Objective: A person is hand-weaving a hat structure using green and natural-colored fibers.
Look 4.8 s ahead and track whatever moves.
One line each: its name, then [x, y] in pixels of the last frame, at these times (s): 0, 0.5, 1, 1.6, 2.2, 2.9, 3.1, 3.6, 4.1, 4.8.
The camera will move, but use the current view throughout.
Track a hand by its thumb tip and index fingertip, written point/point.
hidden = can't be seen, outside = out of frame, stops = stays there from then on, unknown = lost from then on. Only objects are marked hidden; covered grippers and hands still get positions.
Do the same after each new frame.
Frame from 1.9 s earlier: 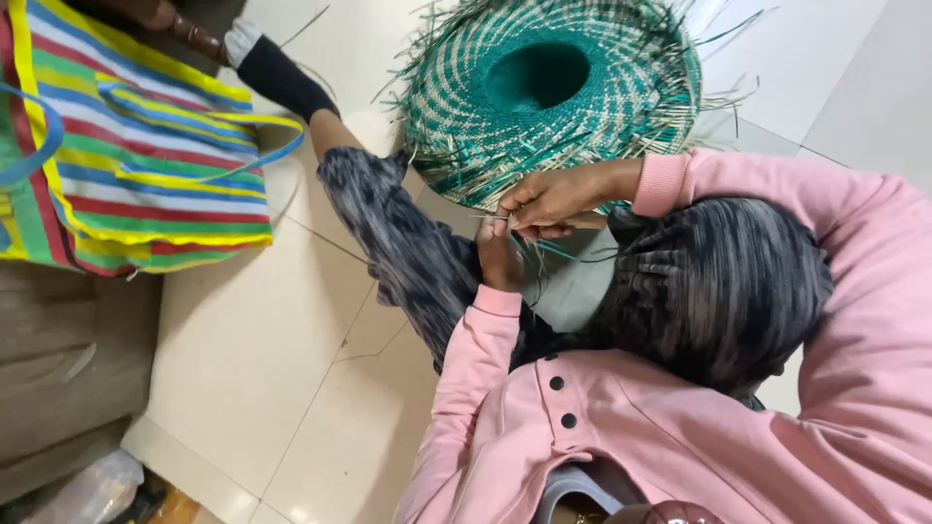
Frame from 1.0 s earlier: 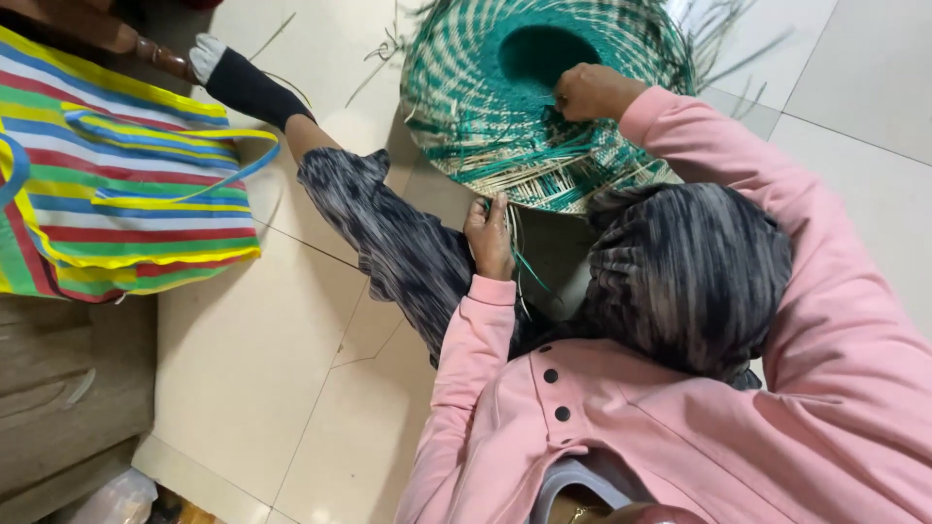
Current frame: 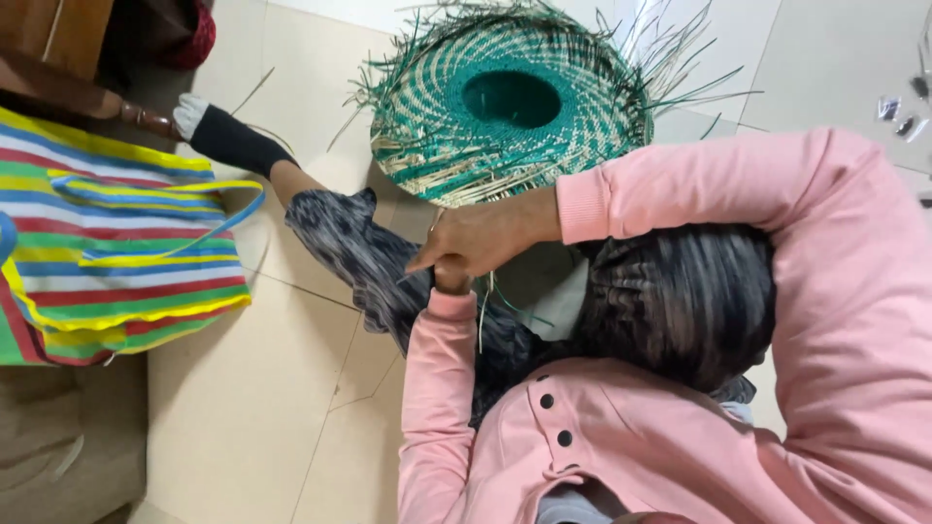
green and natural woven straw hat: [511, 108] [543, 96] [537, 89] [538, 92] [515, 110] [509, 132] stops
left hand: [488, 173]/[480, 168] [470, 238]/[462, 229] [461, 296]/[452, 283] [513, 161]/[499, 151] [485, 189]/[483, 184] [466, 188]/[475, 189] [464, 188]/[473, 195] [475, 189]/[477, 184] [468, 187]/[480, 197] [472, 190]/[475, 184]
right hand: [437, 269]/[414, 280] [460, 250]/[432, 261] [437, 263]/[449, 270] [455, 255]/[447, 271] [457, 173]/[438, 176] [522, 168]/[490, 183] [524, 168]/[488, 183] [523, 173]/[486, 182] [525, 173]/[485, 184] [509, 182]/[489, 187]

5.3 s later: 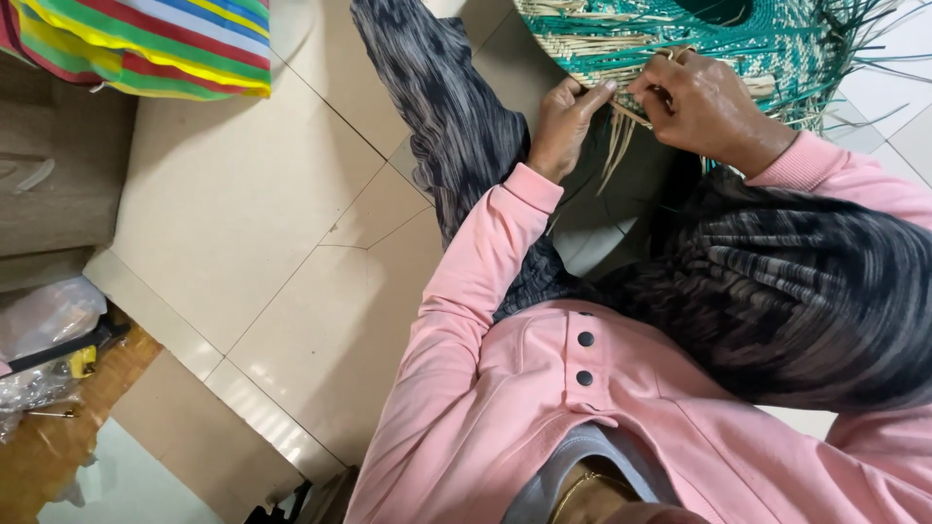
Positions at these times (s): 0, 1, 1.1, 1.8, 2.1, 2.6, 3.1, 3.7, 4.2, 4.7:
left hand: [609, 87]/[608, 83] [606, 135]/[601, 120] [606, 130]/[604, 110] [593, 123]/[596, 114] [590, 118]/[596, 111] [616, 101]/[589, 132] [603, 108]/[599, 120] [590, 89]/[592, 104] [581, 84]/[593, 97] [607, 92]/[600, 84]
right hand: [651, 91]/[645, 94] [659, 93]/[646, 87] [656, 95]/[646, 87] [649, 94]/[645, 92] [649, 96]/[644, 92] [647, 102]/[649, 103] [642, 104]/[636, 94] [710, 96]/[658, 95] [830, 100]/[784, 92] [731, 70]/[690, 54]

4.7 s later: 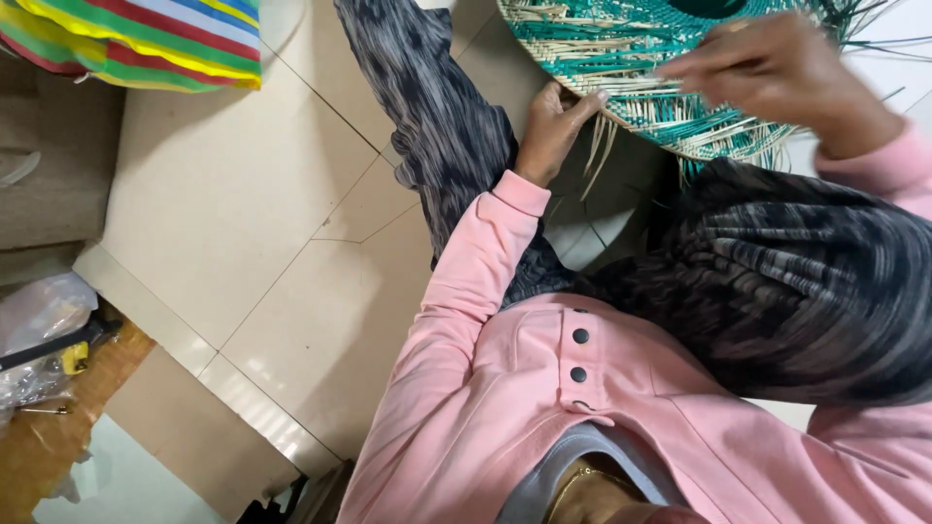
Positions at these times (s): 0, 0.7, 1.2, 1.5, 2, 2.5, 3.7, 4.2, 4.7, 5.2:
green and natural woven straw hat: [676, 41] [674, 39] [667, 35] [673, 28] [674, 31] [670, 36] [697, 11] outside outside [681, 21]
left hand: [601, 97]/[593, 88] [598, 95]/[593, 83] [600, 95]/[605, 85] [593, 91]/[599, 104] [598, 94]/[598, 109] [596, 101]/[597, 100] [605, 110]/[613, 95] [625, 120]/[633, 117] [636, 126]/[636, 114] [589, 110]/[591, 104]
right hand: [724, 77]/[684, 60] [667, 101]/[624, 100] [652, 100]/[622, 94] [664, 94]/[628, 91] [664, 95]/[632, 92] [659, 102]/[633, 95] [646, 95]/[640, 95] [640, 94]/[637, 95] [639, 92]/[635, 87] [645, 90]/[639, 83]

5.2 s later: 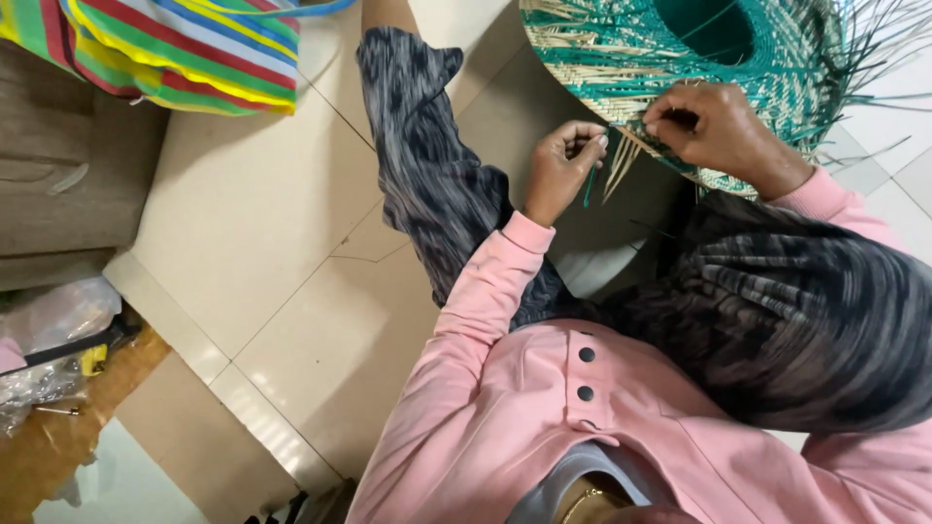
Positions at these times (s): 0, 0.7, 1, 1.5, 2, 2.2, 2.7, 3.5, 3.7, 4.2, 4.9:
left hand: [601, 146]/[603, 140] [603, 149]/[603, 146] [610, 147]/[603, 137] [608, 142]/[598, 146] [595, 119]/[603, 134] [592, 117]/[603, 135] [589, 119]/[598, 135] [605, 152]/[604, 123] [604, 139]/[599, 113] [614, 137]/[605, 117] [603, 128]/[608, 147]
right hand: [653, 129]/[647, 122] [648, 137]/[644, 131] [646, 141]/[643, 136] [665, 137]/[646, 129] [705, 139]/[656, 129] [736, 132]/[700, 122] [808, 133]/[784, 117] [689, 132]/[667, 125] [672, 139]/[644, 137] [669, 139]/[635, 137] [683, 130]/[642, 126]

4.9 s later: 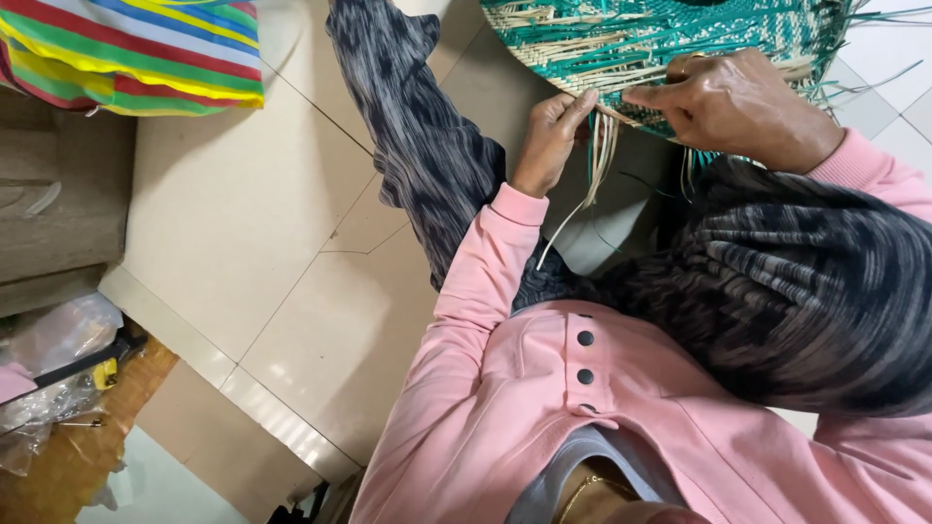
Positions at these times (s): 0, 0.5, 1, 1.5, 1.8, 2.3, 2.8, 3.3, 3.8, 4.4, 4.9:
left hand: [589, 97]/[596, 116] [592, 104]/[595, 101] [590, 98]/[580, 120] [596, 119]/[604, 103] [597, 115]/[605, 98] [598, 120]/[611, 106] [622, 162]/[621, 154] [601, 155]/[600, 149] [589, 128]/[589, 122] [605, 104]/[593, 127] [599, 109]/[594, 122]
right hand: [674, 92]/[629, 92] [653, 99]/[637, 99] [647, 99]/[643, 99] [648, 103]/[642, 102] [646, 103]/[643, 99] [647, 104]/[641, 101] [646, 105]/[638, 95] [647, 102]/[637, 98] [643, 103]/[638, 101] [631, 110]/[636, 104] [662, 105]/[632, 102]

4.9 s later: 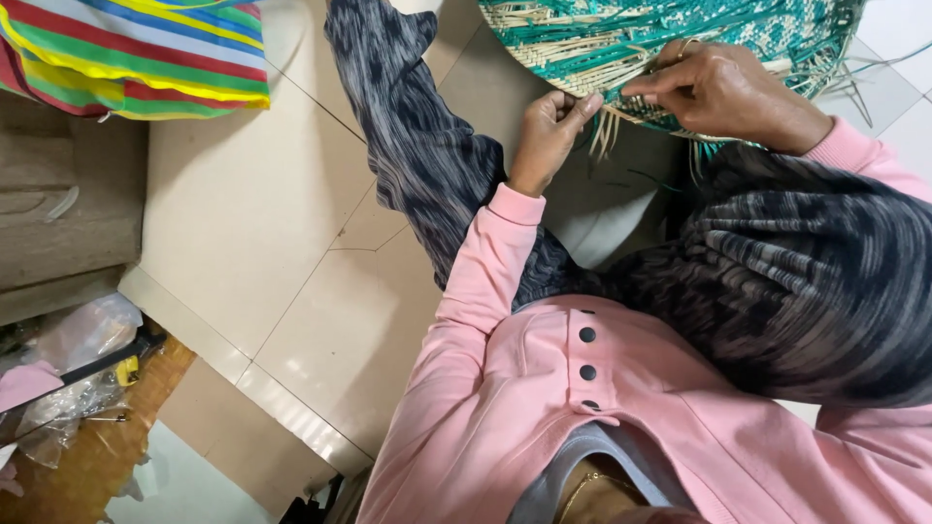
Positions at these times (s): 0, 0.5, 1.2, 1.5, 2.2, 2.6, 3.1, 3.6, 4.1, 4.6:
green and natural woven straw hat: [670, 20] [661, 27] [661, 26] [657, 23] [648, 23] [651, 23] [654, 20] [654, 16] [661, 19] [661, 14]
left hand: [596, 102]/[592, 115] [576, 94]/[586, 107] [575, 93]/[579, 114] [586, 98]/[575, 110] [593, 100]/[588, 86] [592, 100]/[593, 100] [587, 98]/[587, 117] [588, 104]/[594, 97] [590, 92]/[593, 95] [581, 110]/[588, 89]
right hand: [661, 96]/[630, 94] [715, 84]/[652, 81] [841, 32]/[803, 47] [735, 48]/[712, 39] [662, 95]/[618, 95] [641, 99]/[613, 96] [660, 85]/[621, 87] [651, 93]/[623, 93] [630, 85]/[631, 86] [632, 78]/[616, 67]

